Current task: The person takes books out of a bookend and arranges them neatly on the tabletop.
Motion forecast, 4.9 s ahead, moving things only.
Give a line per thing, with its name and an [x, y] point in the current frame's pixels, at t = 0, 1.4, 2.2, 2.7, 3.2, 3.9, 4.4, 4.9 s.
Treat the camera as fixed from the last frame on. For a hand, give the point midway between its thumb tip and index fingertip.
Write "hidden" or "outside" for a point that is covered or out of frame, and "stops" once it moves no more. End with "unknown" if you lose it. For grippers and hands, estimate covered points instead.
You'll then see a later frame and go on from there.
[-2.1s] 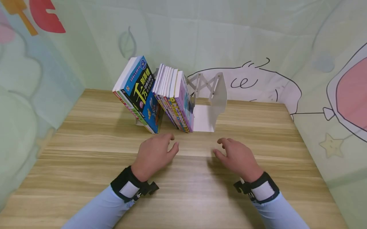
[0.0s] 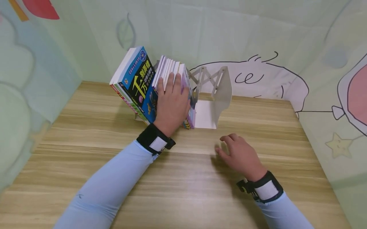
purple and white paperback book: [188, 94] [190, 96] [186, 99] [186, 101] [188, 109] [205, 145] [213, 150] [222, 146]
left hand: [180, 95] [188, 105] [181, 113] [178, 111] [176, 116] [188, 139] [192, 142] [189, 136]
right hand: [212, 144] [212, 145] [215, 146] [217, 147] [217, 147] [217, 135] [218, 145] [228, 141]

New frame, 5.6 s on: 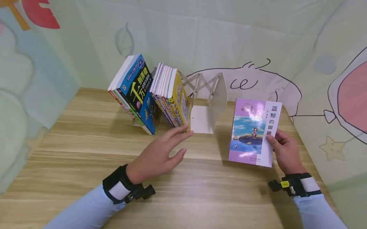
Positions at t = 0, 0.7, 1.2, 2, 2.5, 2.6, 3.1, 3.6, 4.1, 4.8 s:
purple and white paperback book: [255, 133] [250, 136] stops
right hand: [259, 131] [254, 133] [252, 136] [235, 135] [221, 139] [218, 141] [207, 150] [207, 151] [211, 149] [211, 150]

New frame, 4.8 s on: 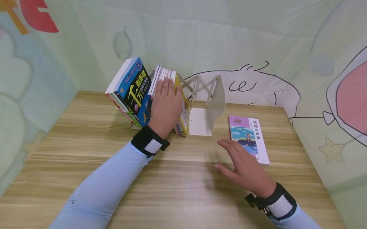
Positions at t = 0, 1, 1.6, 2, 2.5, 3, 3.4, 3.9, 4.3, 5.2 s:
yellow Wimpy Kid book: [182, 104] [187, 101] [189, 102] [189, 102] [185, 104] [186, 106] [180, 109] [177, 112] [178, 120] [197, 162]
left hand: [173, 94] [182, 101] [183, 106] [183, 110] [178, 116] [177, 124] [173, 127] [168, 122] [166, 128] [177, 161]

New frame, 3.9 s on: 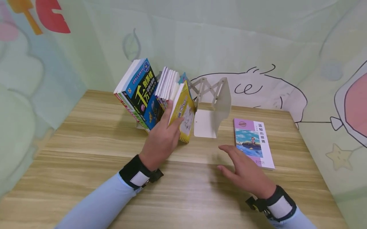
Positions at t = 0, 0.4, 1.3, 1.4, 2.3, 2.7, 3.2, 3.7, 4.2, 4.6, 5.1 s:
yellow Wimpy Kid book: [183, 113] [184, 121] [203, 162] [203, 165] [222, 154] [249, 141] [260, 140] [254, 143] stops
left hand: [173, 123] [172, 129] [182, 161] [184, 164] [185, 147] [182, 148] [181, 149] [180, 150] [180, 152] stops
right hand: [211, 156] [212, 156] [210, 154] [209, 160] [229, 153] [255, 141] [268, 138] [262, 140] [259, 141] [257, 145] [258, 145]

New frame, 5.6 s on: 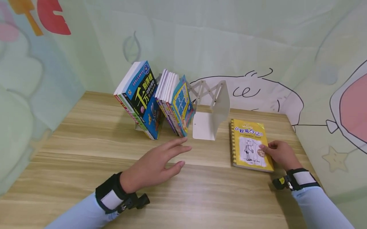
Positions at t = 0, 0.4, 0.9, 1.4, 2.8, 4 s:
left hand: [181, 155] [182, 156] [182, 154] [182, 152] [177, 118] [175, 101]
right hand: [255, 147] [256, 145] [250, 136] [225, 142] [205, 161] [205, 161]

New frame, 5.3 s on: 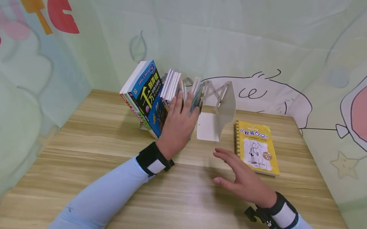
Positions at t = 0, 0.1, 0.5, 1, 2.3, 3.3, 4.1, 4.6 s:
blue book with yellow title panel: [194, 104] [196, 104] [194, 105] [190, 108] [194, 120] [214, 169] [212, 169] [222, 162]
left hand: [187, 114] [188, 114] [185, 114] [182, 119] [169, 133] [192, 175] [187, 163] [185, 154]
right hand: [206, 165] [206, 165] [207, 166] [206, 166] [213, 162] [215, 168] [219, 168] [232, 159]

